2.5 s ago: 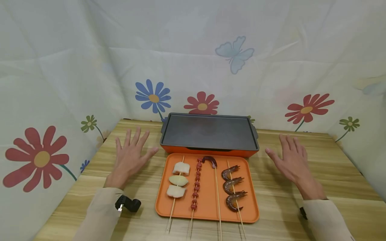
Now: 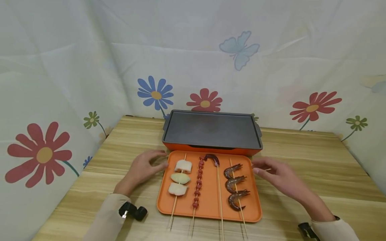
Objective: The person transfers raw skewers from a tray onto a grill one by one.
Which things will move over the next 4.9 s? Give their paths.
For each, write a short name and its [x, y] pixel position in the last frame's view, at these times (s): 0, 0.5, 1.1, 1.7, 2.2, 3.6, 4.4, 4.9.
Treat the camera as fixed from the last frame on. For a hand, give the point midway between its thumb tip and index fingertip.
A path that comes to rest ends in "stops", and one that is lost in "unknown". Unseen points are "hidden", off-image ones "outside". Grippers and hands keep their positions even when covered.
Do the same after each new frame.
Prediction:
shrimp skewer: [235, 184] [235, 184] [235, 184] [235, 184] [235, 184] [233, 180] [233, 166] [239, 142]
right hand: [247, 165] [241, 170] [239, 184] [239, 203] [235, 210] [240, 205] [241, 195] [238, 168]

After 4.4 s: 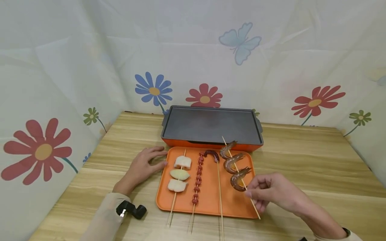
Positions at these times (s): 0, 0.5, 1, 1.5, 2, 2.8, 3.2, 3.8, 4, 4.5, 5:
shrimp skewer: [233, 163] [239, 139] [242, 128] stops
right hand: [242, 192] [238, 165] [236, 148] [236, 142] [235, 142] [237, 141] [238, 141] [240, 141] [241, 141] [244, 141] [239, 144]

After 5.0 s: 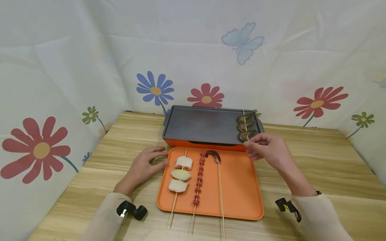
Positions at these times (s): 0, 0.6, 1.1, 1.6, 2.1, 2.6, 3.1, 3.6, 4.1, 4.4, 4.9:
octopus tentacle skewer: [221, 180] [221, 180] [221, 180] [221, 180] [221, 180] [220, 180] [219, 180] [221, 179] [222, 174] [221, 174] [224, 161]
right hand: [241, 144] [226, 155] [220, 170] [218, 177] [215, 181] [214, 183] [214, 183] [216, 182] [218, 178] [218, 178] [220, 165]

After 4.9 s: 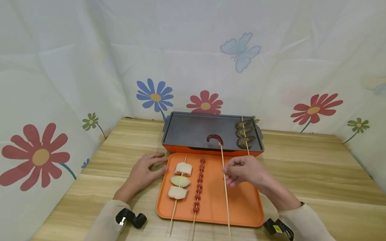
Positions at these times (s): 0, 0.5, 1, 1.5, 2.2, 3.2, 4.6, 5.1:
octopus tentacle skewer: [224, 166] [223, 154] [221, 145] [225, 144] [227, 139] stops
right hand: [219, 170] [218, 153] [217, 143] [220, 142] [222, 137] [225, 134] [215, 138] [202, 156]

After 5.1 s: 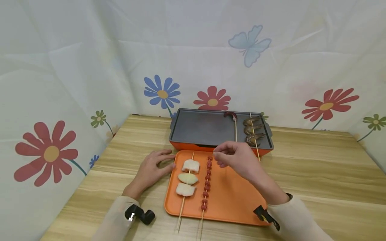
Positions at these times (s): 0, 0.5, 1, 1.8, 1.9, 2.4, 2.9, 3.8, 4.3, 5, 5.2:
small red sausage skewer: [207, 183] [207, 183] [207, 183] [207, 183] [207, 183] [206, 183] [205, 181] [203, 177] [209, 152] [206, 128] [205, 127]
right hand: [210, 154] [200, 179] [201, 201] [198, 216] [198, 217] [196, 216] [200, 214] [208, 207] [211, 181] [205, 151] [205, 148]

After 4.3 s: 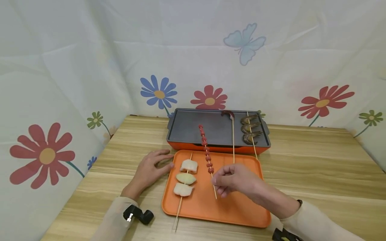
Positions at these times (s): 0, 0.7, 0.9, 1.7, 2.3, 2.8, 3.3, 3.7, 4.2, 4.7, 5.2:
small red sausage skewer: [206, 151] [203, 128] [202, 126] [214, 127] stops
right hand: [208, 180] [202, 150] [202, 147] [210, 144] [210, 145] [208, 149] [209, 152] [206, 163] [197, 183] [188, 198] [183, 201]

